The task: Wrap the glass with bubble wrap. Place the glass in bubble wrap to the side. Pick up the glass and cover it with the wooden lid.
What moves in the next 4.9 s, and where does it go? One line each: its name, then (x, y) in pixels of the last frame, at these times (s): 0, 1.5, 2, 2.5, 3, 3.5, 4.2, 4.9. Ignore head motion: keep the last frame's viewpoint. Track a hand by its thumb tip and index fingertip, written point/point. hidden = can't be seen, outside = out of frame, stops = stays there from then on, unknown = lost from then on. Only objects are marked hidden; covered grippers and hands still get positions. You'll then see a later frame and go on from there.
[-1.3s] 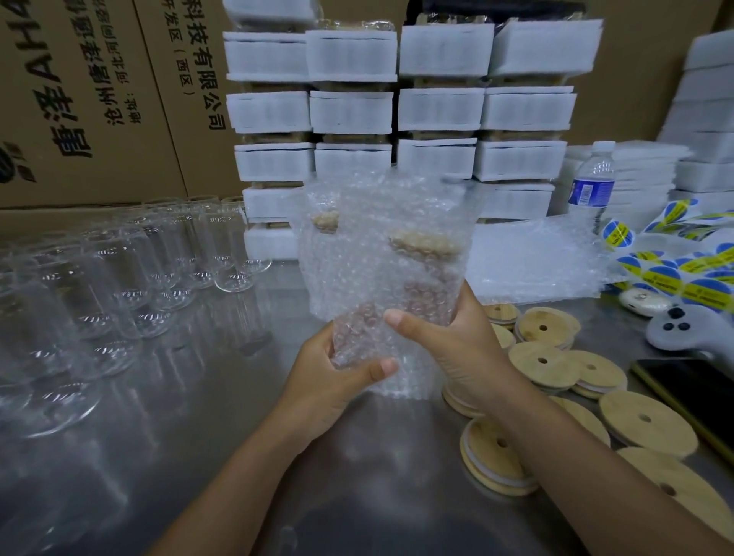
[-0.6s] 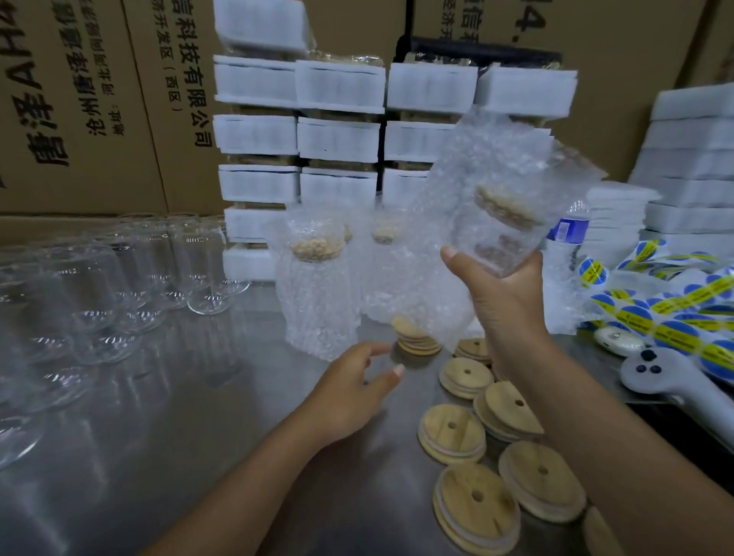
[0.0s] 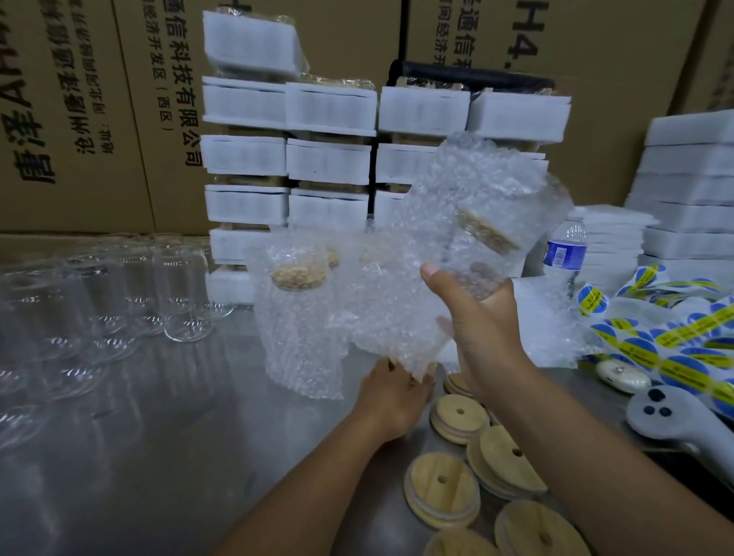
bubble-wrapped glass with wooden lid: (461, 264) (380, 324) (372, 317) stops
clear drinking glass: (183, 293) (183, 293) (183, 293) (172, 287) (173, 259) (318, 407) (328, 389) (321, 391)
round wooden lid: (411, 365) hidden (447, 380) stops
left hand: (430, 361)/(423, 362) (281, 393)/(289, 391) (191, 340)/(174, 322) (208, 283)/(170, 256) (181, 231)/(158, 222) (346, 359)/(323, 327) (366, 425)/(323, 351) (355, 442)/(301, 354)
right hand: (423, 267)/(465, 249) (352, 333)/(418, 275) (352, 414)/(365, 372) (360, 431)/(360, 379) (360, 407)/(361, 362) (297, 485)/(355, 338) (346, 454)/(346, 351) (425, 387)/(444, 376)

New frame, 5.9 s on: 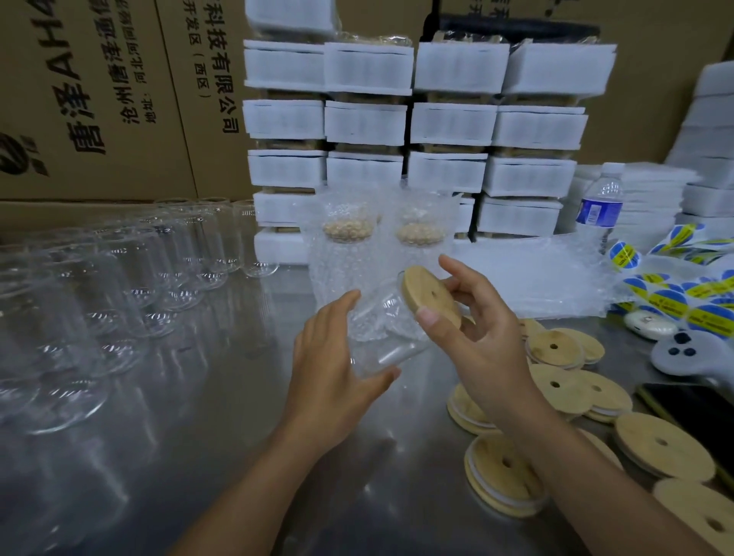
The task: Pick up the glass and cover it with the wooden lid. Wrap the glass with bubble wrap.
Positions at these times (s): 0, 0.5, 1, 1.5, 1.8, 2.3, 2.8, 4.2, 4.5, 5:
clear drinking glass: (384, 327) (376, 319) (326, 318) (314, 311) (314, 314) (308, 313) (295, 305) (221, 284) (245, 283) (395, 325)
round wooden lid: (431, 299) (415, 291) (312, 253) (301, 247) (301, 250) (291, 246) (280, 240) (192, 216) (226, 213) (403, 263)
bubble wrap pouch: (537, 275) (537, 275) (537, 275) (528, 272) (522, 273) (494, 256) (395, 382) (337, 406) (330, 430) (301, 441)
left hand: (398, 367)/(361, 287) (395, 355)/(351, 280) (362, 321)/(312, 289) (350, 315)/(306, 283) (349, 316)/(302, 286) (343, 312)/(297, 284) (335, 301)/(283, 281) (270, 273)/(202, 259) (294, 278)/(227, 257) (432, 365)/(373, 291)
right hand: (417, 308)/(434, 259) (413, 311)/(412, 264) (464, 241)/(469, 227) (490, 290)/(495, 276) (501, 273)/(507, 279) (492, 226)/(497, 245) (367, 346)/(382, 363) (414, 377)/(438, 384) (392, 396)/(420, 402) (391, 359)/(416, 286)

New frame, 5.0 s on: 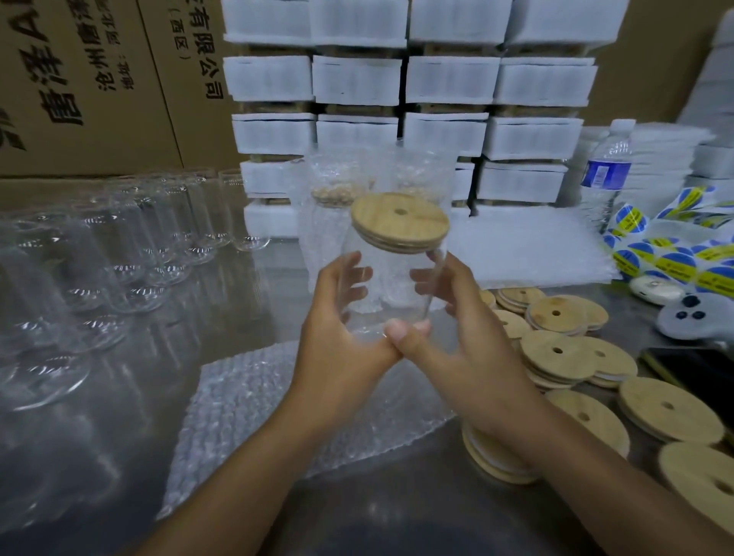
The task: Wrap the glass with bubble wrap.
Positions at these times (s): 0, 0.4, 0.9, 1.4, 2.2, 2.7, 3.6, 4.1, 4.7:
clear drinking glass: (390, 287) (452, 280) (491, 269) (464, 278) (424, 301) (365, 298) (379, 333) (411, 321) (404, 290)
round wooden lid: (399, 220) (467, 202) (531, 203) (504, 203) (466, 241) (374, 228) (378, 253) (418, 242) (405, 208)
bubble wrap pouch: (292, 413) (292, 413) (296, 414) (333, 402) (317, 352) (355, 326) (382, 322) (421, 310) (388, 277)
left hand: (431, 329)/(368, 255) (441, 360)/(375, 265) (385, 359)/(382, 375) (376, 316)/(378, 333) (443, 361)/(387, 246) (417, 306)/(351, 231) (355, 273)/(340, 230) (441, 361)/(387, 261) (377, 281)/(398, 289)
right hand: (386, 323)/(413, 246) (407, 294)/(472, 232) (454, 262)/(516, 231) (453, 277)/(478, 236) (413, 313)/(428, 270) (421, 292)/(398, 253) (364, 341)/(424, 236) (409, 292)/(470, 230) (424, 286)/(414, 254)

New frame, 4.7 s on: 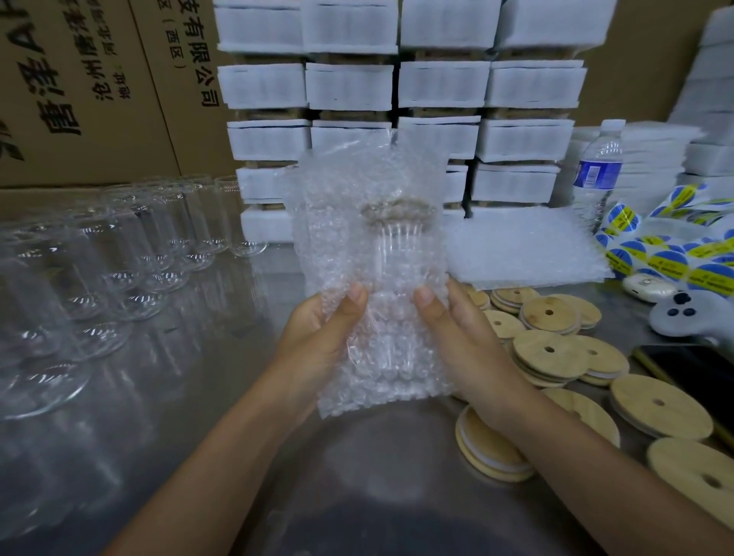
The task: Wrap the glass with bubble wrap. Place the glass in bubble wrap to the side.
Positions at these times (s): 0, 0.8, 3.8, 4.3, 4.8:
clear drinking glass: (397, 292) (431, 294) (331, 263) stops
round wooden lid: (397, 212) (442, 217) (334, 217) stops
bubble wrap pouch: (378, 281) (408, 282) (317, 248) stops
clear drinking glass: (243, 217) (243, 217) (227, 221) (165, 228) (306, 303)
left hand: (367, 285)/(389, 292) (404, 362)/(410, 331) unknown
right hand: (412, 289)/(405, 257) (418, 289)/(437, 248) (216, 208)/(232, 200) (139, 193)/(162, 188) (326, 257)/(342, 205)

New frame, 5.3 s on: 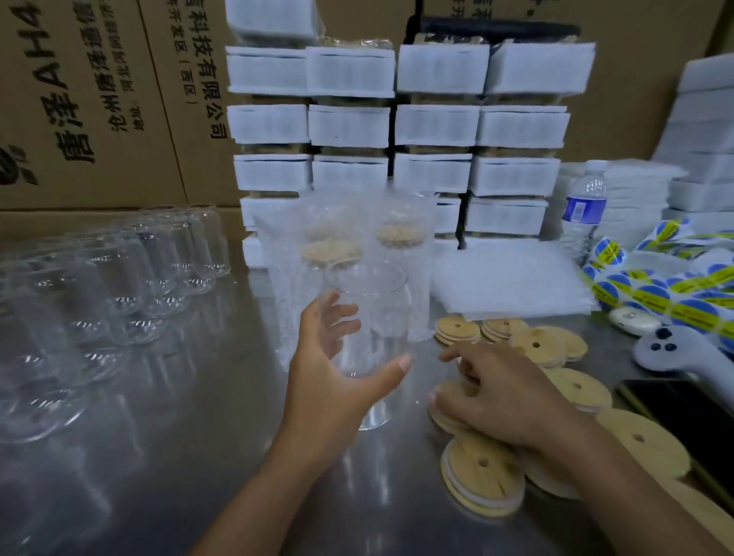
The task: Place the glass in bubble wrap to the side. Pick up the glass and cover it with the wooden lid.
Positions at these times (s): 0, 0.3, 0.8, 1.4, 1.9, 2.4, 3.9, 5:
clear drinking glass: (367, 342) (371, 349) (355, 347) (393, 344) (397, 347) (392, 355) (339, 341) (345, 351)
round wooden lid: (456, 407) (456, 405) (473, 338) (472, 288) (426, 314) (407, 316) (326, 267) (335, 277)
bubble wrap pouch: (514, 277) (514, 277) (514, 277) (514, 277) (514, 277) (514, 277) (510, 280) (495, 268)
left hand: (412, 367)/(349, 289) (416, 377)/(357, 296) (402, 371)/(335, 295) (429, 393)/(367, 300) (432, 392)/(370, 297) (429, 396)/(368, 304) (392, 344)/(322, 291) (393, 354)/(326, 297)
right hand: (424, 391)/(432, 350) (421, 405)/(427, 355) (495, 292)/(448, 309) (497, 287)/(470, 273) (422, 320)/(420, 279) (402, 319)/(394, 281) (480, 296)/(483, 302) (491, 264)/(483, 272)

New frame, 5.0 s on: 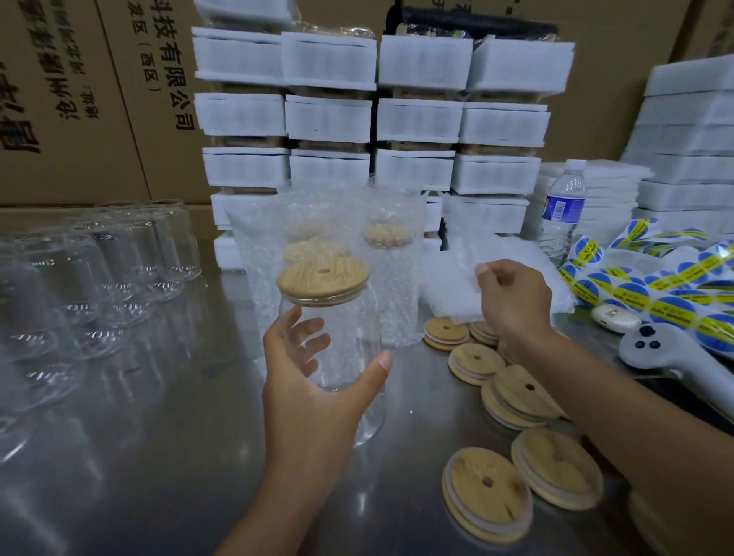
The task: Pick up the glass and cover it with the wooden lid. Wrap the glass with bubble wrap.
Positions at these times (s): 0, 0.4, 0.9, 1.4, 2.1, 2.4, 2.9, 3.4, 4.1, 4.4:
clear drinking glass: (336, 361) (318, 344) (283, 332) (267, 293) (455, 308) (490, 304) (499, 298) (483, 299) stops
round wooden lid: (323, 279) (302, 262) (250, 249) (239, 200) (456, 226) (507, 223) (524, 215) (524, 213) (528, 222) (538, 236)
bubble wrap pouch: (487, 264) (476, 241) (399, 367) (387, 444) (387, 444) (312, 465) (312, 469) (387, 458) (401, 444) (449, 422)
left hand: (391, 363)/(312, 301) (378, 342)/(286, 283) (341, 326)/(247, 277) (341, 293)/(242, 233) (486, 307)/(415, 256) (404, 382)/(387, 372) (373, 397)/(368, 423) (388, 359)/(405, 373) (390, 306)/(402, 327) (499, 495)/(418, 284)
right hand: (482, 260)/(474, 268) (522, 227)/(517, 244) (448, 339)/(442, 326) (435, 329)/(435, 317) (428, 361)/(476, 255) (443, 321)/(514, 257) (479, 312)/(503, 257) (477, 299)/(470, 270) (456, 319)/(481, 272) (460, 312)/(478, 281)

